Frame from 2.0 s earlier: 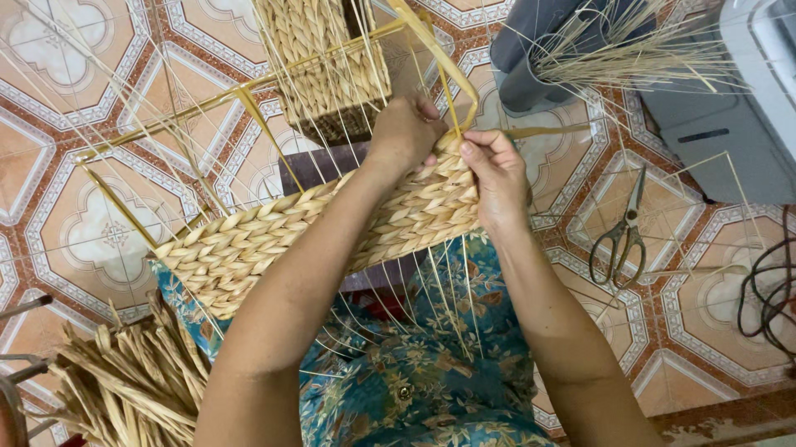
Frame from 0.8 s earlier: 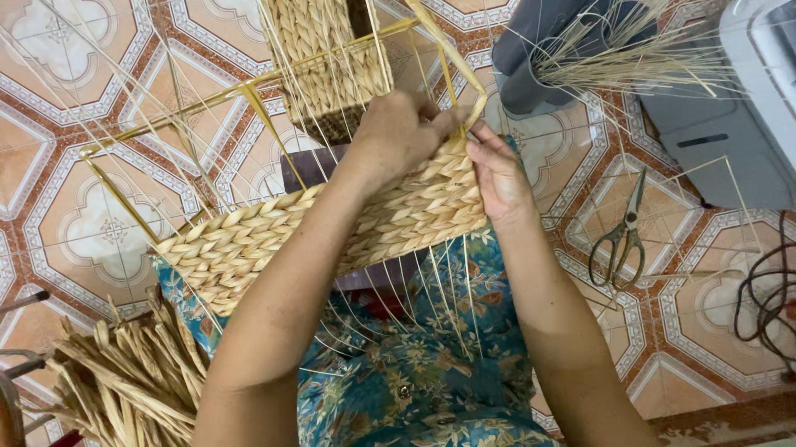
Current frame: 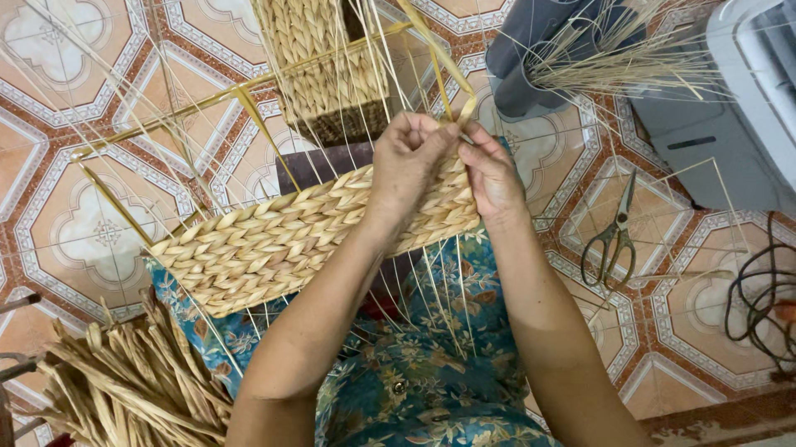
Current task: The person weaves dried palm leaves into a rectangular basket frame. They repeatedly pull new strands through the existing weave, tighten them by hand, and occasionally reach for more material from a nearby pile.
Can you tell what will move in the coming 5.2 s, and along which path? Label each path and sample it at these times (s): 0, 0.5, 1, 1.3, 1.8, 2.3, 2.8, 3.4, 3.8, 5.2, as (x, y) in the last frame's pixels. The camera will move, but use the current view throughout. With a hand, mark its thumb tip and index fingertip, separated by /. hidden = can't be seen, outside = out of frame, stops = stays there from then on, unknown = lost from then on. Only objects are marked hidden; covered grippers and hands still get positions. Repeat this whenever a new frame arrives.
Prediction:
dried palm leaf strand: hidden hidden (430, 117) (406, 160) (419, 321) (407, 311) (454, 323) (394, 324) (395, 324) (403, 320)
dried palm leaf strand: (433, 45) (439, 44) (455, 41) (454, 50) (452, 57) (468, 121) (474, 122) (539, 76) (384, 76) (240, 124)
left hand: (451, 127)/(436, 127) (431, 116)/(426, 111) (410, 141)/(408, 138) (392, 198)/(403, 190) (423, 266)/(441, 250) (427, 140)/(431, 130) (459, 156)/(447, 145) (444, 159)/(436, 155) (446, 158)/(440, 148) (413, 138)/(380, 79)
right hand: (465, 150)/(458, 122) (467, 148)/(457, 125) (469, 145)/(459, 124) (469, 148)/(460, 128) (469, 151)/(459, 120) (468, 155)/(456, 123) (477, 149)/(465, 129) (483, 145)/(488, 141) (467, 158)/(455, 146) (444, 133)/(437, 131)

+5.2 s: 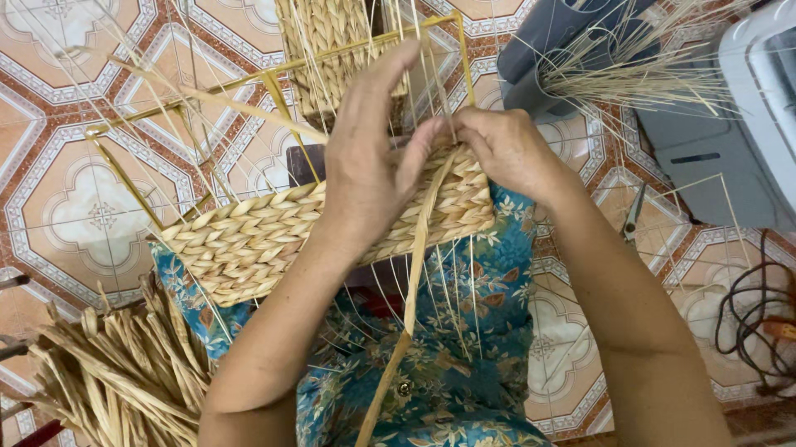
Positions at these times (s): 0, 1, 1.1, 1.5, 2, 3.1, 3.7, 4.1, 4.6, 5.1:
partly woven rectangular basket frame: (321, 199) (330, 193) (330, 193) (325, 195) (326, 194) (332, 195) (334, 194) (332, 195) (336, 196) (342, 193)
dried palm leaf strand: (409, 317) (275, 53) (288, 26) (360, 26) (268, 193) (270, 195) (264, 214) (257, 208) (270, 134) (244, 239)
dried palm leaf strand: (249, 109) (228, 118) (235, 121) (235, 121) (205, 155) (336, 58) (271, 197) (268, 198) (271, 166) (233, 117)
left hand: (438, 131)/(408, 69) (385, 104)/(411, 112) (418, 123)/(435, 120) (388, 69)/(420, 79) (388, 184)/(379, 178) (429, 144)/(424, 131) (369, 145)/(368, 132) (384, 174)/(391, 150) (408, 136)/(407, 138) (372, 139)/(372, 93)
right hand: (458, 128)/(451, 126) (449, 131)/(447, 122) (454, 128)/(454, 121) (448, 125)/(443, 122) (449, 120)/(449, 115) (444, 127)/(446, 125) (439, 135)/(430, 130) (444, 107)/(441, 108) (429, 132)/(432, 131) (421, 138)/(410, 139)

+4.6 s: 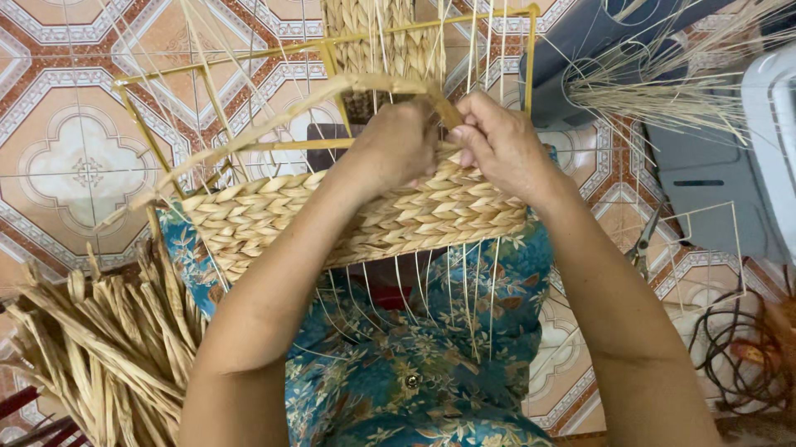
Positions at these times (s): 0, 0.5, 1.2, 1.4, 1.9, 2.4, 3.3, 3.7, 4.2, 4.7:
partly woven rectangular basket frame: (354, 184) (359, 182) (358, 179) (359, 179) (362, 177) (361, 176) (365, 173) (362, 175) (366, 176) (369, 174)
dried palm leaf strand: (292, 112) (253, 219) (254, 188) (257, 80) (393, 45) (296, 109) (326, 170) (276, 180) (237, 179) (261, 235)
dried palm leaf strand: (292, 145) (276, 88) (284, 179) (248, 160) (267, 169) (262, 200) (345, 200) (287, 194) (220, 101) (403, 53)
left hand: (437, 130)/(434, 133) (418, 128)/(421, 82) (389, 156)/(396, 135) (421, 139)/(402, 122) (446, 126)/(444, 120) (368, 155)/(371, 125) (310, 181)/(290, 161) (395, 166)/(395, 148) (395, 147)/(373, 130) (431, 121)/(431, 140)
right hand: (456, 129)/(460, 128) (446, 134)/(434, 133) (437, 137)/(434, 129) (428, 135)/(429, 133) (433, 129)/(433, 132) (428, 138)/(425, 129) (431, 128)/(433, 116) (432, 119)/(433, 111) (414, 138)/(416, 134) (434, 124)/(425, 123)

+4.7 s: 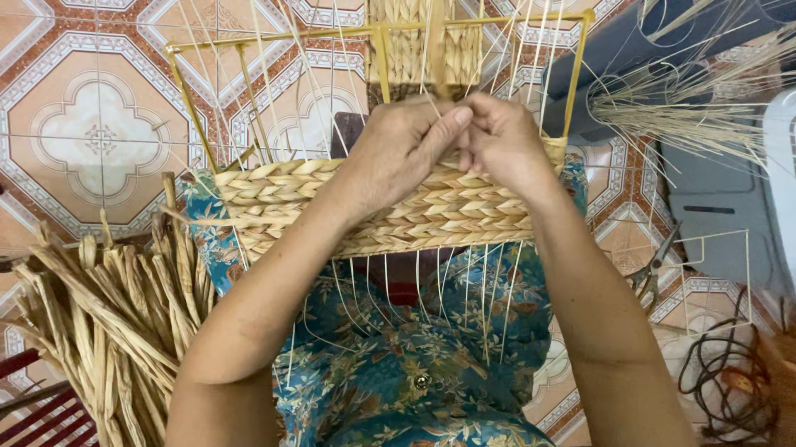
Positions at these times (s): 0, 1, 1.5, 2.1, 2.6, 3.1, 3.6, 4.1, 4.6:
dried palm leaf strand: (280, 221) (372, 155) (395, 73) (418, 65) (266, 166) (229, 165) (386, 44) (398, 65) (309, 151)
dried palm leaf strand: (438, 50) (374, 134) (402, 184) (382, 244) (375, 248) (360, 144) (263, 220) (372, 177) (309, 202)
left hand: (464, 121)/(458, 140) (360, 137)/(349, 117) (368, 225)/(376, 186) (430, 118)/(430, 128) (358, 159)/(362, 135) (353, 144)/(355, 126) (381, 118)/(378, 76) (384, 119)/(386, 111) (232, 180)/(211, 158)
right hand: (458, 124)/(449, 123) (412, 144)/(410, 140) (432, 129)/(430, 121) (438, 127)/(431, 121) (427, 125)/(423, 121) (403, 148)/(402, 140) (413, 126)/(419, 116) (410, 136)/(408, 135) (575, 132)/(581, 111)

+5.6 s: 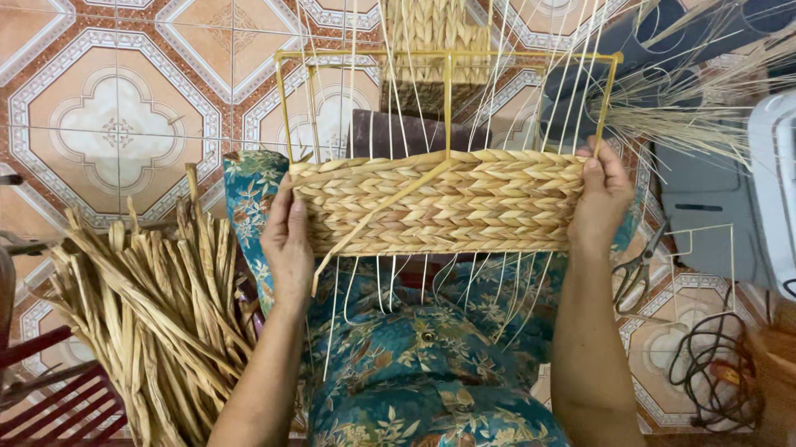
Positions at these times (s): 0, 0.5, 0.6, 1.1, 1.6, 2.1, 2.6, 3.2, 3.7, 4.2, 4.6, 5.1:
partly woven rectangular basket frame: (443, 176) (429, 177) (427, 173) (425, 169) (429, 174) (425, 171) (424, 173) (423, 175) (421, 169) stops
dried palm leaf strand: (367, 163) (367, 163) (367, 163) (404, 112) (441, 59) (305, 130) (283, 160) (282, 160) (378, 103) (348, 92) (323, 83) (279, 83)
dried palm leaf strand: (371, 215) (371, 215) (371, 215) (267, 117) (405, 157) (390, 168) (394, 130) (398, 77) (293, 123) (253, 172) (313, 163) (377, 154)
left hand: (298, 206)/(289, 180) (255, 188)/(254, 168) (247, 171)/(237, 146) (372, 138)/(376, 129) (412, 139)/(410, 133) (378, 156)/(373, 143) (375, 166)/(385, 150) (392, 129)/(387, 126) (350, 152)/(343, 131) (346, 167)/(357, 145) (361, 140)/(354, 132) (358, 135)/(360, 120)
right hand: (589, 163)/(593, 141) (584, 155)/(588, 132) (586, 149)/(588, 127) (414, 159)/(412, 136) (435, 144)/(429, 136) (412, 152)/(408, 145) (416, 127)/(415, 125) (406, 135)/(404, 130) (389, 148)/(385, 143) (388, 125)/(385, 123) (380, 136)/(379, 135) (376, 140)/(373, 137)

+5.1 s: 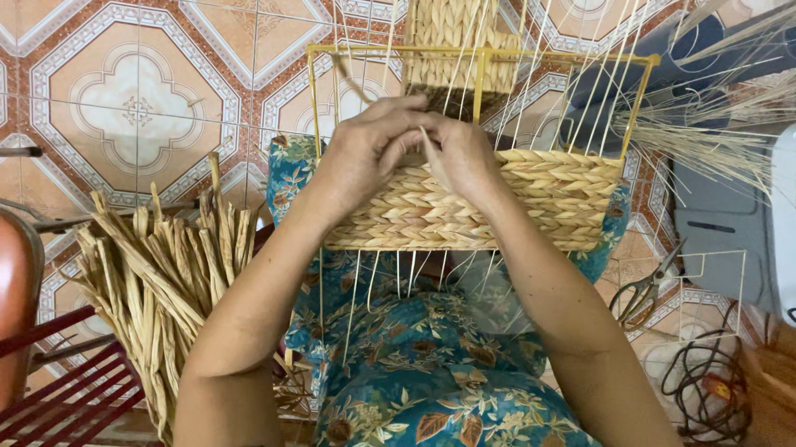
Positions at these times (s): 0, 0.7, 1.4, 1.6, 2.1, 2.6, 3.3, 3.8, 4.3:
dried palm leaf strand: (433, 159) (359, 178) (359, 178) (359, 178) (359, 178) hidden hidden hidden hidden
long dried palm leaf strand: hidden hidden hidden hidden (176, 303) (251, 182) (230, 197) (223, 186) (225, 173)
left hand: (422, 140)/(426, 126) (218, 173)/(212, 152) (170, 268)/(135, 283) (149, 263)/(139, 268) (294, 262)/(301, 227) (421, 184)/(424, 157) (416, 154)/(411, 149) (418, 158)/(411, 147) (414, 175)/(410, 140)
right hand: (424, 143)/(420, 140) (468, 144)/(464, 121) (551, 183)/(548, 179) (543, 187)/(539, 180) (470, 211)/(443, 185) (442, 178)/(436, 163) (448, 161)/(450, 157) (443, 175)/(446, 170) (427, 127)/(432, 129)

